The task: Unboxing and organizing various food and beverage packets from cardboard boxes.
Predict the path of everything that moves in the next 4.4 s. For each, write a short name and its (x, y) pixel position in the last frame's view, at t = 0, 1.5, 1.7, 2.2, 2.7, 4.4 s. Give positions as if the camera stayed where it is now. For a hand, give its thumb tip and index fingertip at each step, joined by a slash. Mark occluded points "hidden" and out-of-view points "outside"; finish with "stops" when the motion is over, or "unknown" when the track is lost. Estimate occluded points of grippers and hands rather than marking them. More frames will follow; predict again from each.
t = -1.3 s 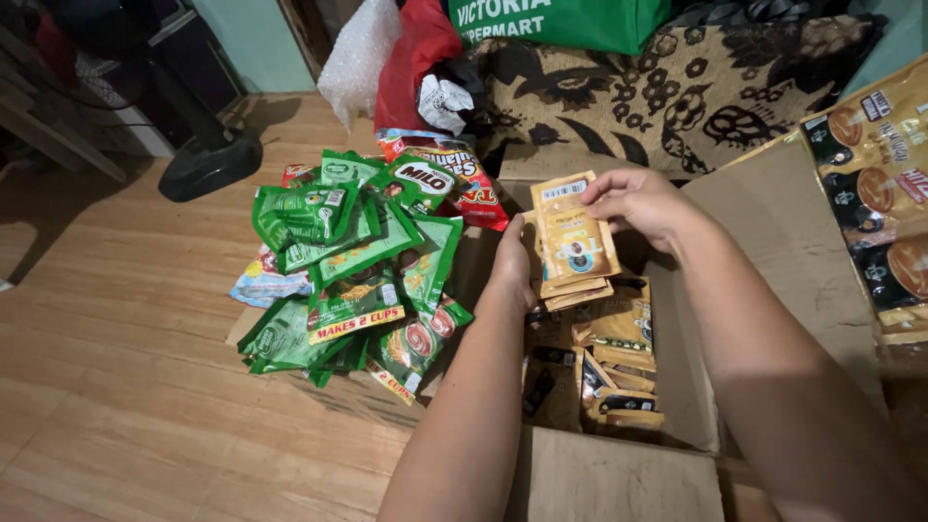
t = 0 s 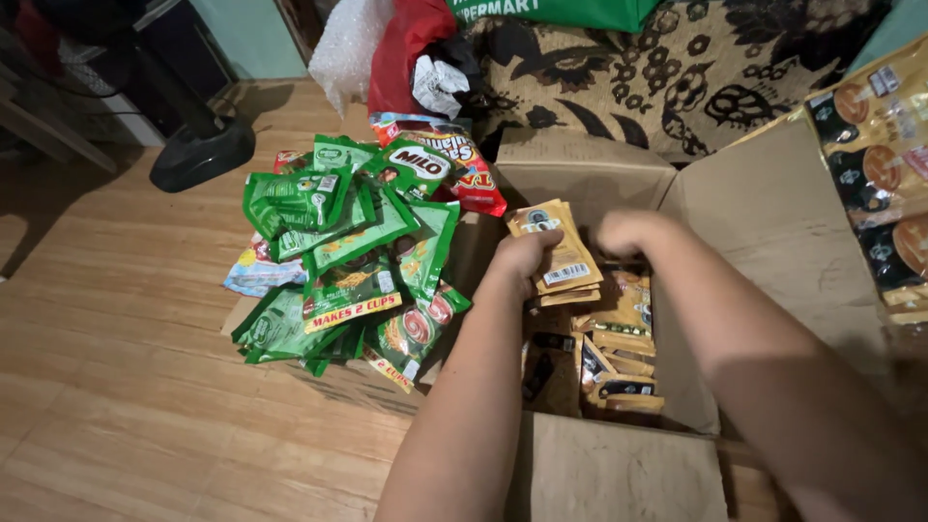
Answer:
stack of gold coffee sachets: (557, 254) (568, 245) (568, 238) (569, 233) (816, 86) outside
left hand: (557, 228)/(557, 234) (515, 213)/(547, 212) (513, 202)/(554, 207) (562, 201)/(587, 214) (795, 17)/(854, 33) outside
right hand: (590, 242)/(595, 248) (587, 217)/(597, 204) (582, 212)/(595, 216) (727, 141)/(733, 139) outside unknown

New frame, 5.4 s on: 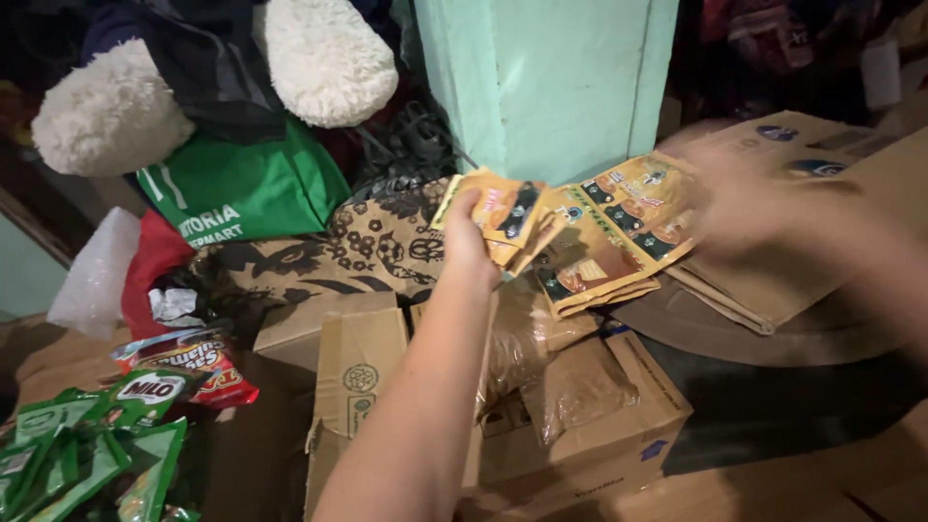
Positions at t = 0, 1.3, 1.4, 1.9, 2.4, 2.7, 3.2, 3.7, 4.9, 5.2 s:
stack of gold coffee sachets: (503, 219) (462, 235) (460, 239) (448, 241) (433, 242) (458, 249) (457, 255) (462, 254) (435, 249) (433, 249)
bundle of long gold coffee sachet strips: (621, 229) (714, 158) stops
clear bag of brown sugar: (525, 336) (525, 336) (525, 336) (522, 326) (593, 219) (694, 163) (626, 186) (678, 176) (661, 192) (655, 198)
clear bag of brown sugar: (583, 387) (583, 387) (583, 387) (583, 387) (583, 387) (583, 387) (583, 387) (583, 387) (585, 222) (683, 147)
left hand: (483, 188)/(509, 184) (434, 206)/(462, 200) (432, 210)/(460, 205) (419, 216)/(447, 208) (401, 217)/(427, 205) (426, 221)/(456, 209) (428, 230)/(456, 222) (435, 228)/(466, 220) (407, 222)/(438, 211) (402, 225)/(428, 216)
right hand: (688, 239)/(683, 187) (604, 220)/(623, 189) (538, 279)/(582, 256) (534, 301)/(539, 292) (635, 169)/(632, 168) (709, 154)/(754, 151) (611, 224)/(671, 144) (706, 200)/(720, 151) (587, 236)/(602, 198) (685, 161)/(710, 114)

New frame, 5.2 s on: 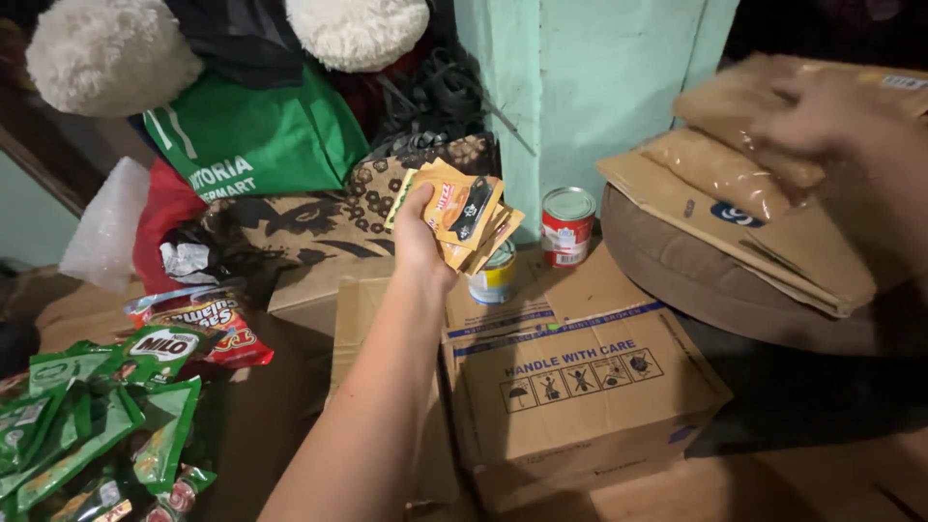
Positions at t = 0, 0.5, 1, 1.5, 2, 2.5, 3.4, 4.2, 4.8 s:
stack of gold coffee sachets: (461, 215) (451, 230) (452, 236) (457, 263) (429, 299) (447, 307) (414, 327) (586, 310) (575, 330)
red and white can: (567, 228) (564, 224) (609, 204) (603, 253) (625, 250) stops
yellow and pale blue can: (492, 274) (492, 274) (492, 274) (492, 274) (490, 268) (545, 251) (576, 243) stops
open cardboard box: (348, 377) (348, 377) (348, 377) (348, 377) (348, 377) (348, 377) (348, 377) (341, 494) (349, 461)
left hand: (428, 186)/(457, 178) (417, 201)/(445, 189) (419, 210)/(448, 200) (423, 239)/(453, 228) (393, 279)/(420, 269) (417, 282)/(442, 278) (352, 299)/(383, 308) (556, 416)/(503, 346) (507, 400)/(501, 377)
right hand: (752, 128)/(788, 73) (566, 222)/(578, 162) (591, 192)/(619, 170) (585, 255)/(593, 210) (495, 281)/(492, 213) (540, 257)/(539, 215) (397, 314)/(390, 326) (578, 294)/(581, 297) (427, 343)/(417, 337)

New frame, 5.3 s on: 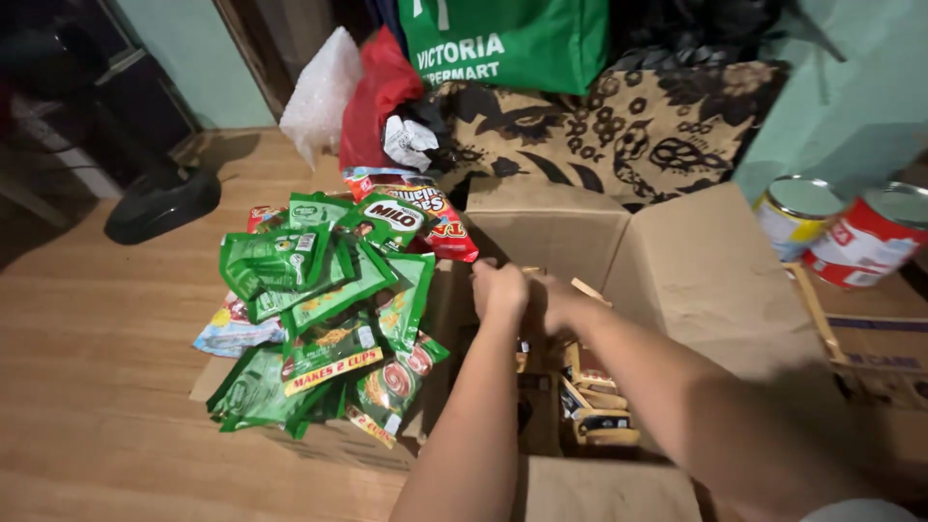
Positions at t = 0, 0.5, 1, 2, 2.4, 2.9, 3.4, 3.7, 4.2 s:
bunch of gold coffee sachets: hidden (517, 241) (517, 244) (538, 269) (524, 297) (500, 294) (503, 296) (504, 296) (507, 303)
left hand: (508, 266)/(495, 260) (512, 251)/(479, 260) (545, 261)/(495, 256) (525, 258)/(537, 265) (526, 257)/(543, 273) (515, 284)/(514, 291) (516, 277)/(518, 286) (512, 266)/(517, 277) (522, 284)/(534, 290)
right hand: (519, 315)/(511, 277) (529, 247)/(527, 234) (530, 221)/(527, 237) (566, 249)/(572, 252) (554, 264)/(551, 274) (564, 297)/(575, 303) (539, 282)/(541, 288) (569, 246)/(569, 251) (541, 273)/(535, 282)

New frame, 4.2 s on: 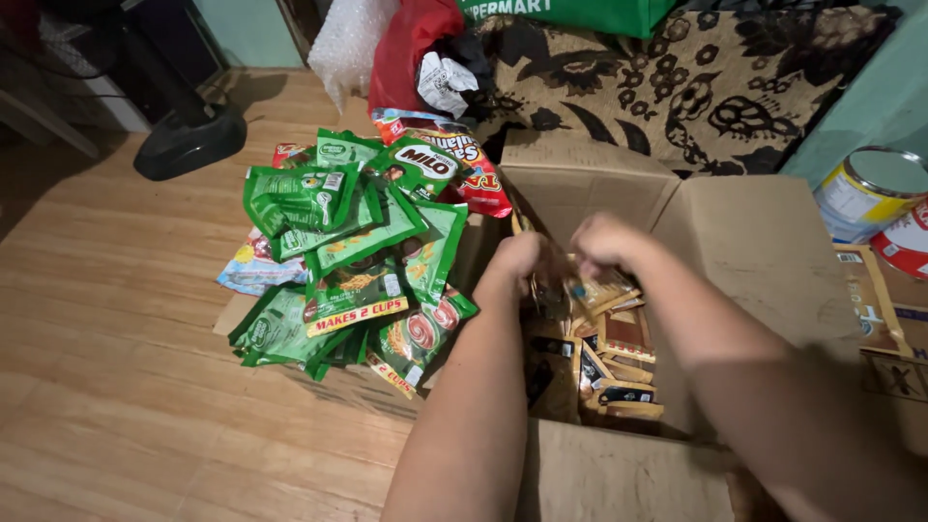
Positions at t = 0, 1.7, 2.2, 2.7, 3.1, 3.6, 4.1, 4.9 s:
bunch of gold coffee sachets: (534, 264) (510, 242) (515, 234) (518, 232) (510, 229) (512, 234) (522, 233) (552, 254)
left hand: (552, 244)/(563, 253) (525, 247)/(526, 251) (532, 245)/(534, 252) (537, 242)/(542, 250) (530, 240)/(540, 244) (533, 223)/(542, 238) (538, 245)/(530, 252) (538, 226)/(545, 236)
right hand: (573, 235)/(565, 244) (521, 425)/(498, 384) unknown

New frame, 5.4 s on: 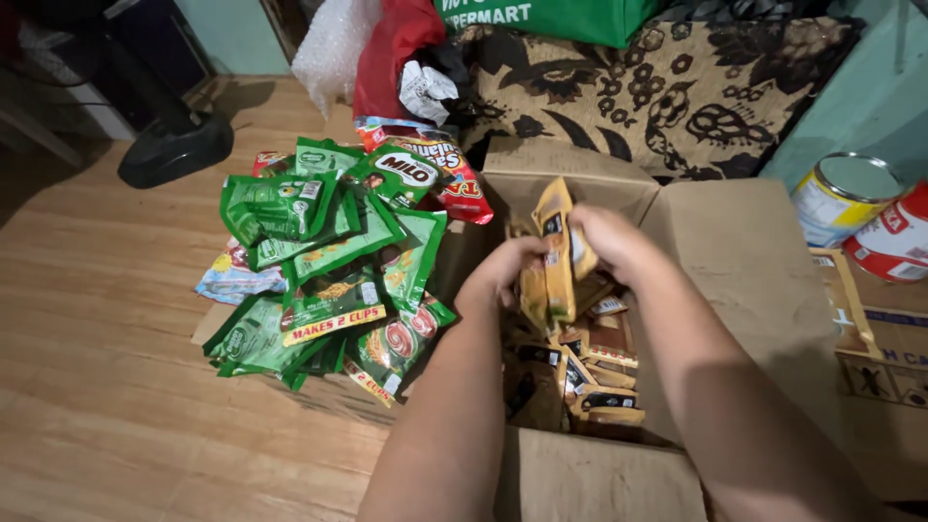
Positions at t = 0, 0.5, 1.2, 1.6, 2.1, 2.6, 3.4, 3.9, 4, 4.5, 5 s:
bunch of gold coffee sachets: (551, 261) (552, 275) (553, 265) (555, 262) (554, 255) (552, 253) (550, 252) (544, 244) stops
left hand: (550, 242)/(569, 252) (532, 217)/(561, 239) (552, 219)/(568, 237) (550, 215)/(563, 236) (546, 210)/(570, 234) (538, 204)/(562, 224) (545, 216)/(557, 229) (535, 217)/(553, 227) stops
right hand: (572, 210)/(562, 222) (554, 274)/(551, 260) (558, 237)/(559, 233) (551, 247)/(545, 241) (555, 231)/(551, 228) (554, 236)/(548, 236) (552, 227)/(549, 225) (546, 212)/(544, 208) (550, 204)/(546, 208) (548, 218)/(553, 214) (538, 225)/(543, 211)

